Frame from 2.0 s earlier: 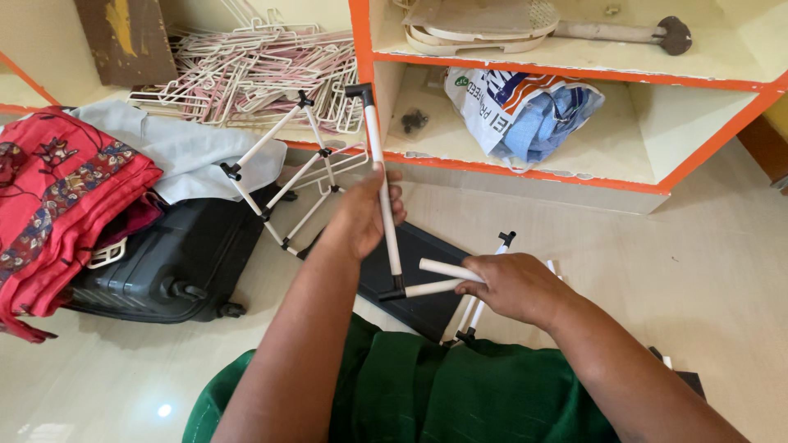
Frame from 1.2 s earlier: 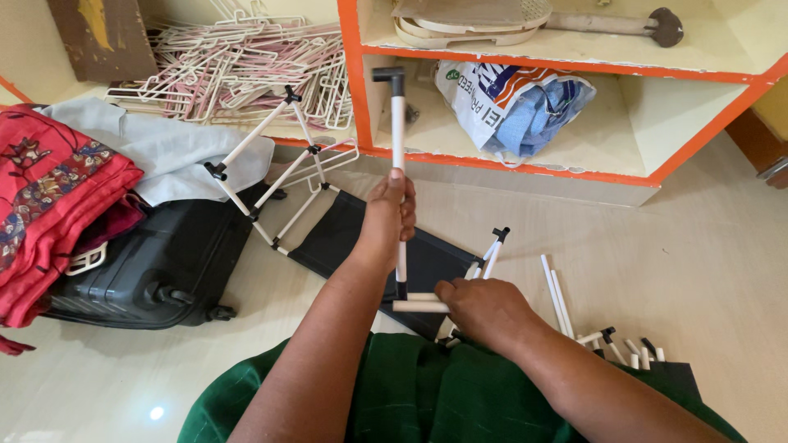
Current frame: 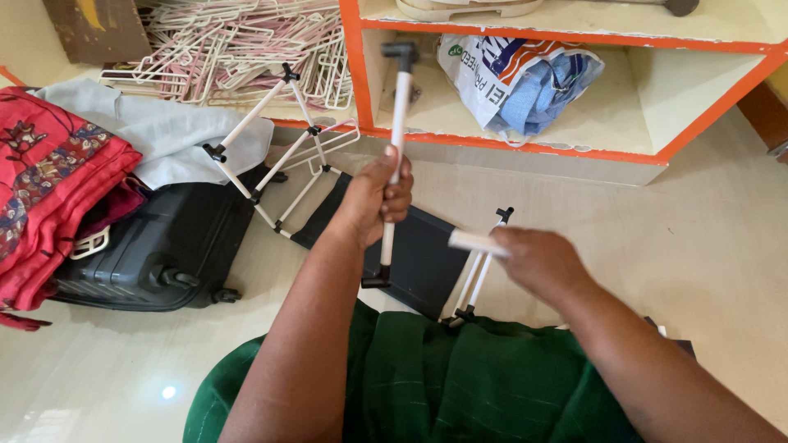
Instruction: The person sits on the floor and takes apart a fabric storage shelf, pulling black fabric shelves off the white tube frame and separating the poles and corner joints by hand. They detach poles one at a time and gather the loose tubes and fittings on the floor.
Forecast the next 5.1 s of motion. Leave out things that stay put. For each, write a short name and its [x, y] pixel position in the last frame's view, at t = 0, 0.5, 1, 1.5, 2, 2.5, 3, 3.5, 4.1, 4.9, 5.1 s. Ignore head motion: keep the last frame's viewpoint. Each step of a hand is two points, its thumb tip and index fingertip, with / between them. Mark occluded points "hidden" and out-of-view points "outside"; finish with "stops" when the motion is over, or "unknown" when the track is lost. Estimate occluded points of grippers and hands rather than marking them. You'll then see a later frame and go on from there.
white pole with black corner joints: [394, 170] [597, 180] [645, 433] [632, 430] hidden hidden hidden hidden hidden hidden hidden
pair of short white tubes: [495, 247] [625, 174] [657, 424] [649, 419] hidden hidden hidden hidden hidden hidden hidden
white tube rack with black fabric shelf: [400, 246] [400, 246] [400, 246] [400, 246] [400, 246] [400, 246] [387, 229] [430, 236] [364, 306] [462, 331] [460, 327]
white pole with black corner joints: [484, 268] [484, 268] [484, 268] [484, 268] [484, 268] [484, 268] [418, 170] [345, 123] [483, 211] hidden hidden
short white tube: hidden hidden hidden hidden hidden hidden [463, 280] [405, 224] [399, 211] [456, 185] [448, 181]
short white tube: hidden hidden hidden hidden [476, 220] [476, 220] [499, 189] [539, 136] [685, 233] [779, 309] [757, 269]
left hand: [395, 154]/[410, 179] [580, 229]/[589, 165] [554, 283]/[557, 266] [449, 286]/[446, 278] [436, 293]/[432, 285] [431, 283]/[426, 277] [424, 245]/[425, 247] [426, 259]/[411, 215] [382, 254]/[415, 231] [449, 283]/[432, 261] [446, 277]/[429, 254]
right hand: [494, 256]/[494, 250] [596, 164]/[587, 161] [647, 419]/[654, 412] [645, 417]/[659, 406] [495, 274]/[482, 270] [494, 330]/[475, 314] [476, 263]/[471, 253] [398, 168]/[405, 148] [429, 127]/[465, 125] [476, 123]/[448, 157] [464, 121]/[440, 161]

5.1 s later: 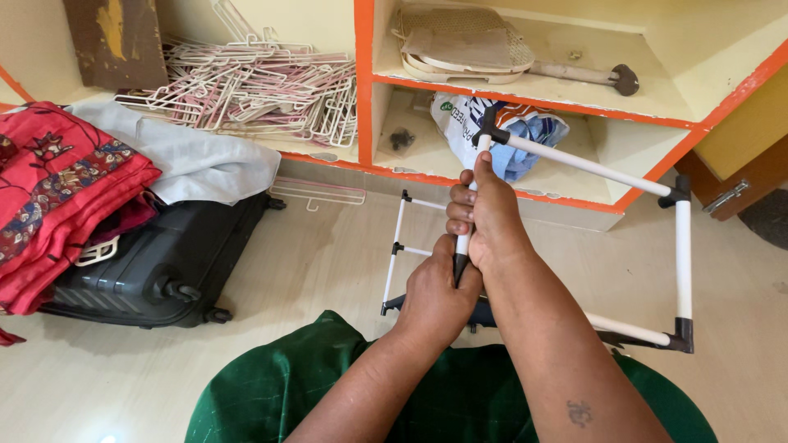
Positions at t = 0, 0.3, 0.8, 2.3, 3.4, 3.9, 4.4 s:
white tube rack with black fabric shelf: [478, 310] [474, 309] [496, 304] [440, 250] [296, 240] [285, 247] [285, 247]
white pole with black corner joints: [584, 165] [659, 159] [535, 144] [616, 155] [471, 209] [401, 254] [377, 250]
short white tube: [473, 197] [538, 147] [424, 178] [513, 133] [419, 244] [372, 293] [322, 285]
short white tube: [683, 258] [725, 286] [637, 225] [636, 241] [541, 261] [495, 273] [485, 288]
left hand: [474, 264]/[458, 249] [498, 288]/[486, 282] [434, 250]/[426, 252] [454, 258]/[454, 242] [214, 241]/[161, 255] [449, 251]/[445, 231] [452, 235]/[442, 225]
right hand: [488, 154]/[468, 182] [564, 99]/[537, 122] [632, 222]/[638, 209] [669, 213]/[643, 224] [530, 245]/[523, 259] [479, 265]/[479, 269] [472, 254]/[469, 270]

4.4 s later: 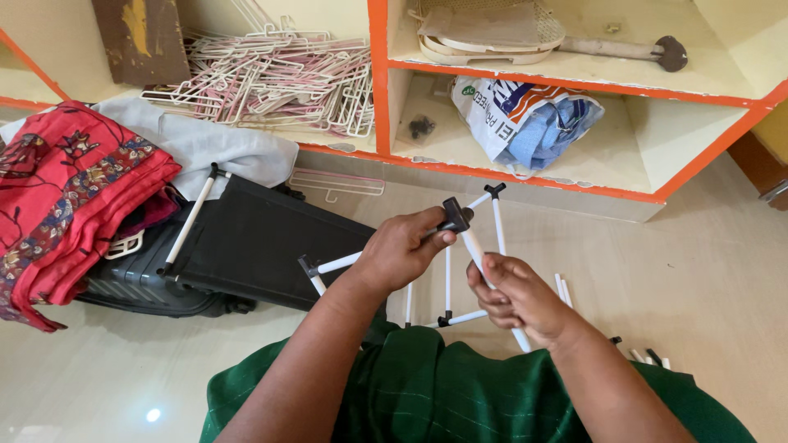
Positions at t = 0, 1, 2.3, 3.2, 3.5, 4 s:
white pole with black corner joints: [379, 250] [362, 232] [439, 207] [426, 210] [447, 198] [602, 193]
short white tube: [321, 288] [462, 312] [460, 339] [441, 344] [463, 341] [575, 337]
short white tube: [495, 289] [493, 294] hidden hidden [464, 329] [577, 325]
left hand: [456, 234]/[446, 224] [326, 152]/[344, 150] [430, 193]/[435, 231] [433, 189]/[433, 220] [450, 184]/[452, 217] [625, 172]/[602, 203]
right hand: [480, 254]/[478, 270] [449, 324]/[446, 309] [443, 360]/[447, 351] [449, 357]/[452, 342] [478, 347]/[479, 335] [581, 351]/[582, 341]

